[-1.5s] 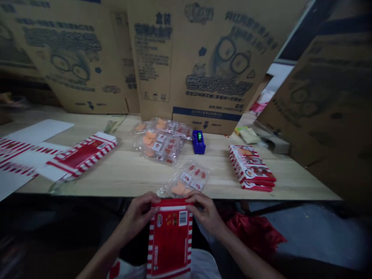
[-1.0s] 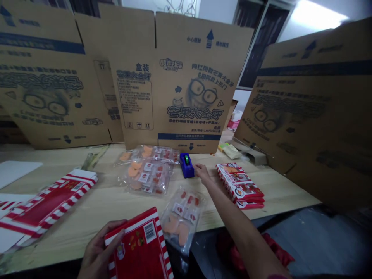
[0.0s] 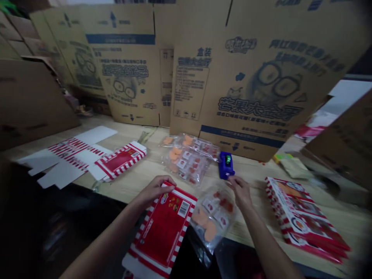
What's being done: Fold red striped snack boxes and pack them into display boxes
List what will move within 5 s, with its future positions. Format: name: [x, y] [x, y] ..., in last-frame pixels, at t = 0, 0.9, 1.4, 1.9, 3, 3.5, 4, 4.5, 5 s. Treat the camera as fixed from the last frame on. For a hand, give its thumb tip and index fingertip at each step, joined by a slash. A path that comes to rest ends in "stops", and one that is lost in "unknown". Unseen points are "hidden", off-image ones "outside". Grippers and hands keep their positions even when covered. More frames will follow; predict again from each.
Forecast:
red striped snack box: [164, 231] [160, 259] [151, 189] hidden [168, 203] [168, 209] [168, 209] [172, 206] [184, 246]
clear wrapped candy tray: [213, 215] [213, 215] [214, 216] [266, 175] [216, 213] [216, 213] [216, 213] hidden hidden
left hand: [175, 188]/[173, 186] [177, 223]/[179, 220] [131, 191]/[124, 186] unknown
right hand: [224, 175]/[223, 182] [198, 240]/[189, 232] [200, 205]/[200, 209] [290, 173]/[287, 177] [210, 190]/[205, 183] unknown

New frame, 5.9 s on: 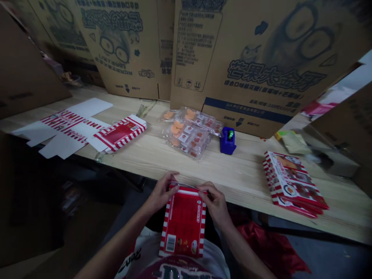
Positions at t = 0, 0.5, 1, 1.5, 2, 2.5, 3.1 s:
red striped snack box: [184, 222] [185, 220] [184, 221] [187, 215] [183, 211] [187, 217] [189, 221]
left hand: [180, 187]/[179, 180] [178, 184]/[179, 186] [180, 191]/[182, 190] [182, 185]/[180, 187] [180, 184]/[178, 190] [186, 187]/[182, 189] [189, 190]/[187, 191]
right hand: [200, 191]/[197, 189] [197, 188]/[198, 189] [200, 192]/[200, 193] [239, 145]/[237, 148] [234, 137]/[233, 139] [234, 148]/[232, 150] [193, 193]/[198, 186]

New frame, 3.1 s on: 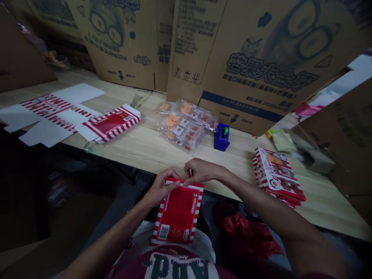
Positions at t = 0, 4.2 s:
red striped snack box: [112, 122] [169, 142]
left hand: [181, 182]/[178, 184] [165, 163]/[153, 137]
right hand: [184, 185]/[189, 179] [178, 147]/[177, 138]

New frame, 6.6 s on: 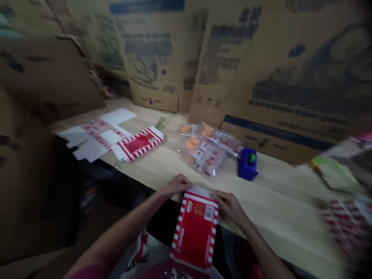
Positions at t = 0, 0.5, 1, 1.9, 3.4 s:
red striped snack box: [195, 229] [199, 238] [200, 238] [198, 218] [179, 191]
left hand: [197, 191]/[188, 196] [198, 200]/[198, 199] [197, 205]/[198, 200] [196, 185]/[192, 181] [161, 170]/[158, 170]
right hand: [213, 199]/[206, 200] [215, 205]/[216, 205] [219, 214]/[214, 211] unknown

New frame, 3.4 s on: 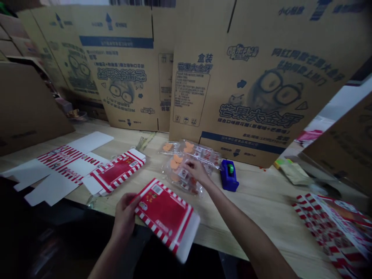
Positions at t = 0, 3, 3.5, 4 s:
red striped snack box: [166, 217] [194, 259] [196, 271] outside
left hand: [143, 196]/[140, 197] [185, 231]/[179, 204] unknown
right hand: [182, 166]/[182, 170] [214, 228]/[217, 213] unknown

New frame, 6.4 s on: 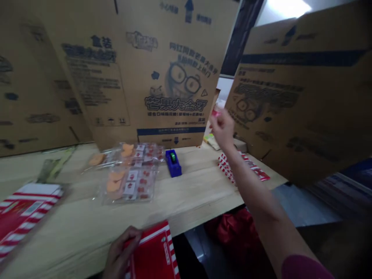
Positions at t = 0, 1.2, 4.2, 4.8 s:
red striped snack box: [152, 256] [164, 275] [240, 163] [240, 163]
left hand: [140, 236]/[139, 245] [136, 245]/[133, 245] unknown
right hand: [208, 121]/[211, 114] [171, 177]/[173, 183] [276, 160]/[273, 155] [260, 169]/[256, 167]

